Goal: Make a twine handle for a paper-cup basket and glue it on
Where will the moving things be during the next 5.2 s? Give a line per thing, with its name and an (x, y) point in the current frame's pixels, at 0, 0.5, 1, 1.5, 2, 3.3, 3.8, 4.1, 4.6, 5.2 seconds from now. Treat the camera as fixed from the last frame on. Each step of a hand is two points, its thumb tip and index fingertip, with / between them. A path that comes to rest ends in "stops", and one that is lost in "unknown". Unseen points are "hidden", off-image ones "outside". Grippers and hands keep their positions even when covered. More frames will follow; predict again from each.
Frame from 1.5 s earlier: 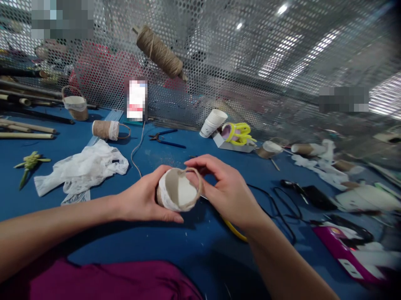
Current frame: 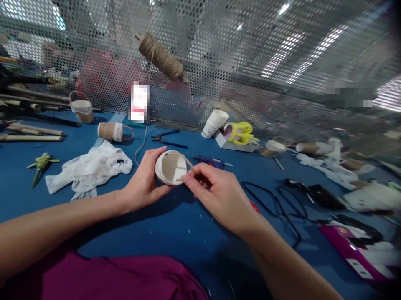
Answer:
twine-wrapped paper-cup basket with lace trim: (171, 168) (167, 164) (171, 171) (174, 178) (167, 166) (183, 178) (184, 176) (182, 177) (182, 175) (176, 184)
twine-wrapped paper-cup basket with lace trim: (111, 132) (111, 132) (111, 132) (111, 132) (111, 132) (107, 98) (107, 104) stops
left hand: (174, 184)/(170, 149) (171, 178)/(166, 147) (169, 183)/(172, 154) (172, 187)/(177, 159) (177, 183)/(168, 155) (113, 98)/(108, 92) (112, 102)/(106, 98) (121, 106)/(99, 81) (190, 202)/(185, 160) (178, 214)/(183, 193)
right hand: (182, 175)/(186, 184) (177, 174)/(183, 177) (179, 173)/(178, 170) (183, 170)/(183, 176) (196, 159)/(199, 168) (192, 162)/(190, 170) (193, 163)/(190, 172) (194, 160)/(191, 168) (201, 155)/(196, 161) (186, 196)/(193, 191)

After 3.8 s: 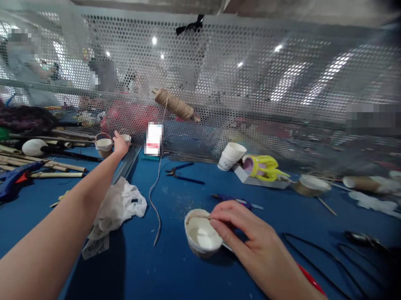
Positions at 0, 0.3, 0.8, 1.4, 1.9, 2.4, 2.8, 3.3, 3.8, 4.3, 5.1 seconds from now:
twine-wrapped paper-cup basket with lace trim: (204, 234) (210, 247) (216, 270) (202, 268) (202, 275) outside (202, 264) (195, 255) (192, 253) (194, 265) (208, 294)
left hand: (129, 139)/(124, 135) (136, 143)/(120, 124) (215, 275)/(202, 207) outside/(204, 261) outside/(208, 269) outside (203, 292)/(201, 225) (198, 261)/(190, 214) (200, 259)/(189, 210) (205, 288)/(205, 227) outside/(217, 264)
right hand: (213, 218)/(210, 228) (214, 215)/(211, 223) (222, 211)/(217, 216) (210, 272)/(218, 264) (221, 269)/(212, 241) (197, 261)/(206, 273) (220, 218)/(213, 218) (211, 238)/(223, 258) (210, 230)/(207, 231) (207, 267)/(212, 260) (201, 240)/(198, 228)

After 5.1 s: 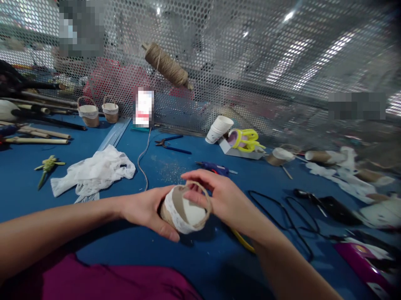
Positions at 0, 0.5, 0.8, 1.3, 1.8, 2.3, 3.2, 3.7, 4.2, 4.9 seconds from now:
twine-wrapped paper-cup basket with lace trim: (185, 209) (179, 191) (178, 187) (127, 140) (104, 118) stops
white paper cup: (223, 125) (223, 125) (223, 125) (223, 125) (223, 125) (223, 125) (223, 125) (223, 125) (222, 126) (243, 101)
left hand: (181, 247)/(195, 205) (183, 219)/(186, 180) (182, 217)/(186, 180) unknown
right hand: (184, 189)/(183, 181) (186, 208)/(185, 195) (184, 204)/(182, 195) (194, 183)/(190, 169) (194, 184)/(189, 175) (177, 187)/(175, 183) (239, 162)/(228, 167) (232, 137)/(231, 142) (223, 129)/(226, 124) (246, 105)/(248, 105)

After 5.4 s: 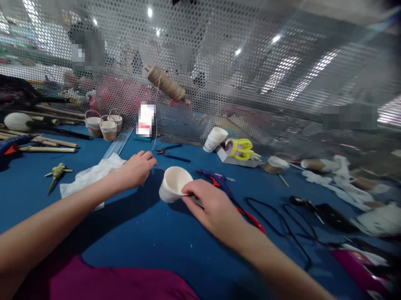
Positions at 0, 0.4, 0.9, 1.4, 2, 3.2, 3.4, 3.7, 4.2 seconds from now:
white paper cup: (174, 184) (164, 197) (164, 197) (164, 197) (164, 197) (164, 197) (165, 194) (167, 193) (172, 194)
left hand: (147, 170)/(155, 170) (173, 178)/(173, 175) (176, 181)/(178, 183) (174, 181)/(176, 183) (175, 185)/(177, 187) (168, 180)/(168, 175) (160, 214)/(173, 176) (171, 204)/(177, 168) (177, 190)/(177, 177)
right hand: (186, 194)/(183, 195) (180, 186)/(183, 190) (180, 176)/(182, 182) (177, 183)/(181, 186) (177, 182)/(181, 186) (177, 207)/(179, 211) (178, 226)/(193, 236) (174, 199)/(174, 187) (182, 182)/(184, 195)

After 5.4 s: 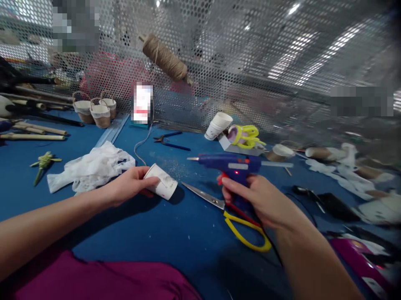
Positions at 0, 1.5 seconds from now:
left hand: (162, 180)/(163, 181) (159, 178)/(158, 188)

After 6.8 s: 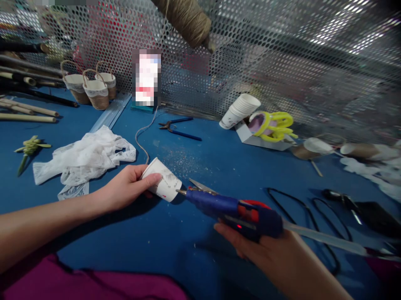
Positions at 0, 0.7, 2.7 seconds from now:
right hand: (217, 222)/(217, 221) (216, 215)/(228, 235) unknown

